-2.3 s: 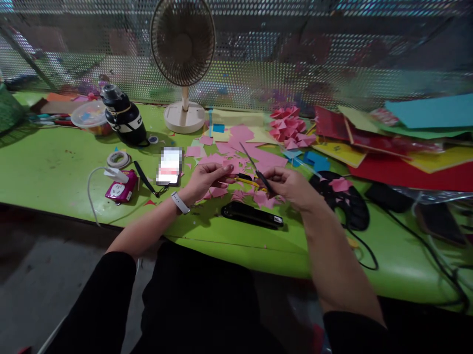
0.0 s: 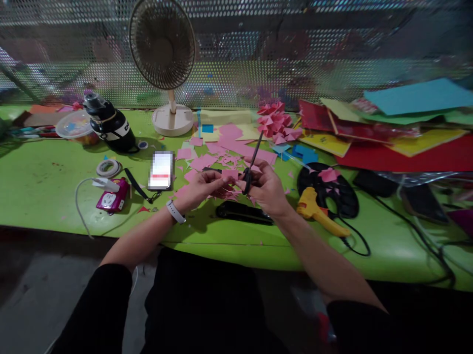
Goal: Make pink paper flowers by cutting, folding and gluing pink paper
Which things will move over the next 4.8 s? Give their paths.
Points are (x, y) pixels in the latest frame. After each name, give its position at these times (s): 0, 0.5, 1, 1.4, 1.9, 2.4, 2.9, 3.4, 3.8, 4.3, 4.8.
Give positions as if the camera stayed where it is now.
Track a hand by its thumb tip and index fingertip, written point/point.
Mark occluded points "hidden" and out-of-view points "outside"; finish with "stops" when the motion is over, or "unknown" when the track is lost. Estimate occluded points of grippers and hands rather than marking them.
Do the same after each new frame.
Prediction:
black-handled scissors: (250, 171) (249, 171) (240, 179) (238, 182) stops
small folded pink paper piece: (231, 177) (231, 176) (221, 165) (222, 166) (221, 167) (221, 167) (220, 170) (221, 173) stops
left hand: (232, 178)/(226, 185) (232, 179)/(226, 184) (221, 166)/(215, 171) (222, 168)/(217, 172) stops
right hand: (234, 184)/(242, 161) (233, 184)/(241, 165) (230, 195)/(230, 184) (230, 196)/(228, 189) (228, 195)/(229, 188) (228, 197)/(228, 189) (228, 199)/(229, 191) stops

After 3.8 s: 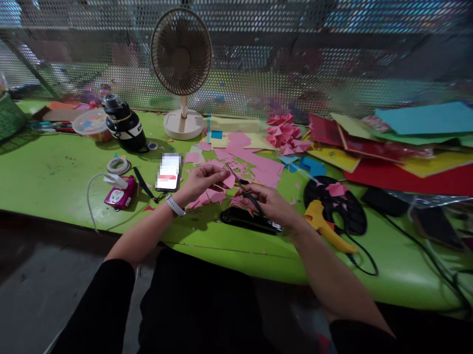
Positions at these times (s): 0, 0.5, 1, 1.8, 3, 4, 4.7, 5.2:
black-handled scissors: (245, 191) (244, 191) (245, 191) (271, 175) (271, 189) hidden hidden hidden
small folded pink paper piece: (229, 179) (230, 180) (229, 180) (230, 177) (217, 168) (218, 169) (220, 172) (231, 187)
left hand: (230, 175)/(227, 177) (230, 176)/(228, 178) (230, 176)/(227, 178) (226, 179)/(225, 174) (216, 163)/(210, 160) (215, 170)/(210, 167) (227, 169)/(231, 184) (230, 177)/(229, 181)
right hand: (236, 204)/(236, 198) (236, 203)/(236, 198) (236, 204)/(236, 199) (269, 182)/(274, 176) (269, 186)/(270, 182) (236, 187)/(234, 187) (245, 181)/(237, 176) (236, 190)/(231, 187)

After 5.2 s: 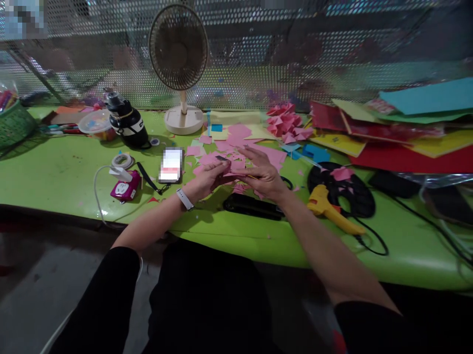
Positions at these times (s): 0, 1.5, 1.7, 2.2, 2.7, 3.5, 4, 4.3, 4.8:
small folded pink paper piece: (232, 174) (237, 169) (238, 169) (241, 169) (241, 169) (239, 166) (242, 162) (238, 164) (234, 168)
left hand: (230, 164)/(229, 168) (236, 169)/(240, 171) (236, 170)/(241, 170) (237, 170)/(237, 156) (239, 172)/(235, 157) (233, 166)/(229, 154) (224, 156)/(219, 146) (232, 160)/(229, 164) (235, 167)/(230, 170)
right hand: (237, 176)/(232, 174) (239, 167)/(243, 168) (239, 168)/(244, 168) (254, 155)/(255, 173) (242, 169)/(253, 179) (243, 170)/(245, 178) (243, 168)/(248, 175) (238, 173)/(238, 181) (239, 180)/(233, 177)

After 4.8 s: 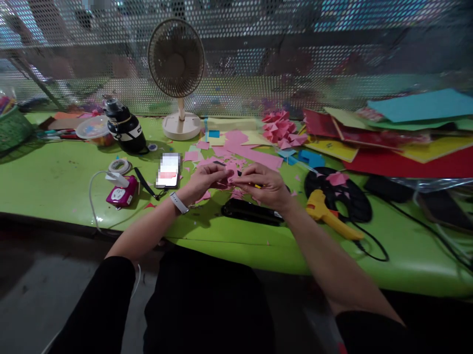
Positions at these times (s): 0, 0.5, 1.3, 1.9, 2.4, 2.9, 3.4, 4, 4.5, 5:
black-handled scissors: (285, 186) (285, 186) (285, 186) (285, 186) (285, 186) (285, 186) (285, 186) (274, 180) (279, 176) (246, 170)
small folded pink paper piece: (232, 173) (235, 175) (237, 175) (237, 176) (238, 180) (237, 180) (238, 177) (230, 170) (227, 170) (227, 162)
left hand: (232, 172)/(228, 175) (235, 177)/(235, 177) (237, 180)/(241, 177) (237, 181)/(240, 178) (237, 181)/(237, 184) (238, 182)/(235, 184) (238, 182)/(236, 181) (231, 169)/(229, 170) (228, 168)/(227, 169) (225, 162)/(221, 165)
right hand: (237, 185)/(231, 183) (237, 177)/(238, 176) (239, 173)/(243, 174) (238, 173)/(243, 175) (238, 175)/(245, 181) (238, 174)/(245, 186) (241, 177)/(249, 184) (276, 186)/(283, 184) (281, 182)/(291, 188) (243, 184)/(251, 181)

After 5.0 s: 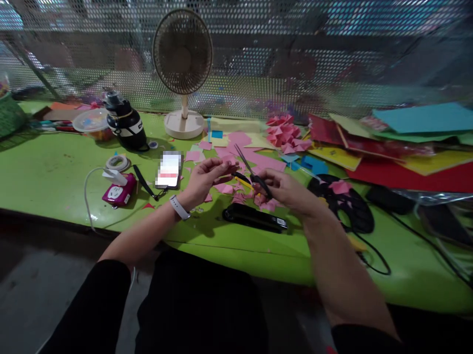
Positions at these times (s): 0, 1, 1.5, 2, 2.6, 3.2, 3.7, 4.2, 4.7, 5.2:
black-handled scissors: (253, 175) (244, 179) (244, 179) (244, 180) (245, 179) (247, 177) (267, 171) (268, 174) (260, 163) (260, 163)
small folded pink paper piece: (232, 164) (229, 165) (229, 167) (229, 164) (228, 165) (223, 162) (226, 166) (229, 171) (240, 175) (239, 170)
left hand: (230, 164)/(226, 167) (230, 165)/(224, 168) (228, 163)/(224, 168) (230, 165)/(227, 169) (231, 165)/(227, 170) (228, 162)/(223, 168) (221, 160)/(226, 165) (231, 171)/(235, 158) (243, 178)/(247, 162) (239, 179)/(240, 161)
right hand: (248, 189)/(255, 185) (240, 192)/(249, 190) (240, 189)/(249, 190) (239, 191)/(250, 191) (240, 190)/(250, 190) (244, 186)/(254, 188) (265, 176)/(273, 180) (269, 177)/(274, 180) (239, 181)/(239, 179) (243, 174)/(246, 177)

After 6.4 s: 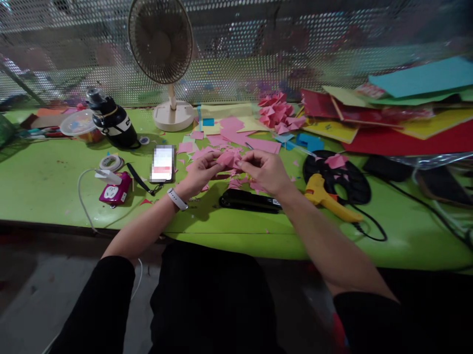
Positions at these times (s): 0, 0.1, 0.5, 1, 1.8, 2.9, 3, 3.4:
left hand: (226, 165)/(227, 156) (227, 166)/(228, 157) (229, 166)/(231, 161) (231, 166)/(232, 162) (229, 163)/(229, 163) (228, 163)/(229, 159) (228, 164)/(228, 160) (227, 169)/(222, 171)

